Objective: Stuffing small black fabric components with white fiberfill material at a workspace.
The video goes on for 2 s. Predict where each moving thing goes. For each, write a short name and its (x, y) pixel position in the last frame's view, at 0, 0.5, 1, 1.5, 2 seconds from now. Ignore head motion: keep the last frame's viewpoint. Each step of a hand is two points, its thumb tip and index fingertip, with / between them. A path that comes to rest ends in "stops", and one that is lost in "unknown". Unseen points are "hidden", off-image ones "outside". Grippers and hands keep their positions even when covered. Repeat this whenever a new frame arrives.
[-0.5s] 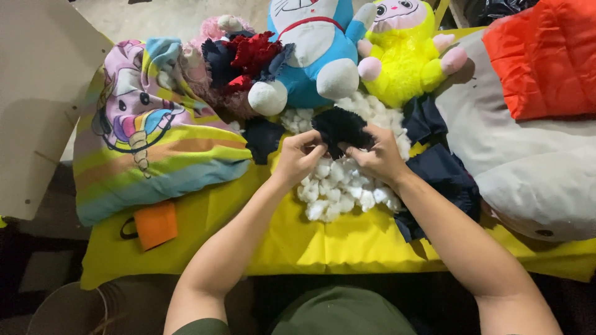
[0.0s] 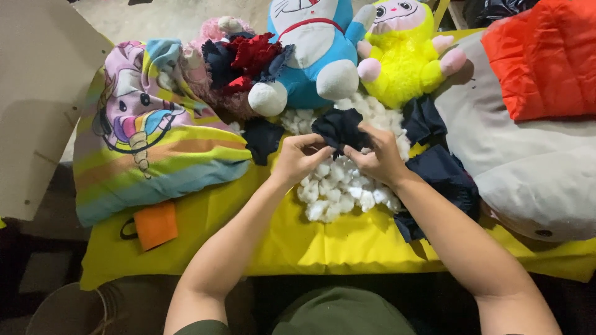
small black fabric piece: (339, 128) (366, 112) (344, 127) (335, 157) (333, 157)
left hand: (331, 147)/(330, 145) (317, 136)/(316, 134) (336, 152)/(325, 122) (329, 139)/(321, 149) (332, 142)/(325, 147)
right hand: (343, 146)/(356, 141) (375, 124)/(375, 121) (351, 134)/(357, 143) (351, 144)/(369, 95) (339, 152)/(341, 125)

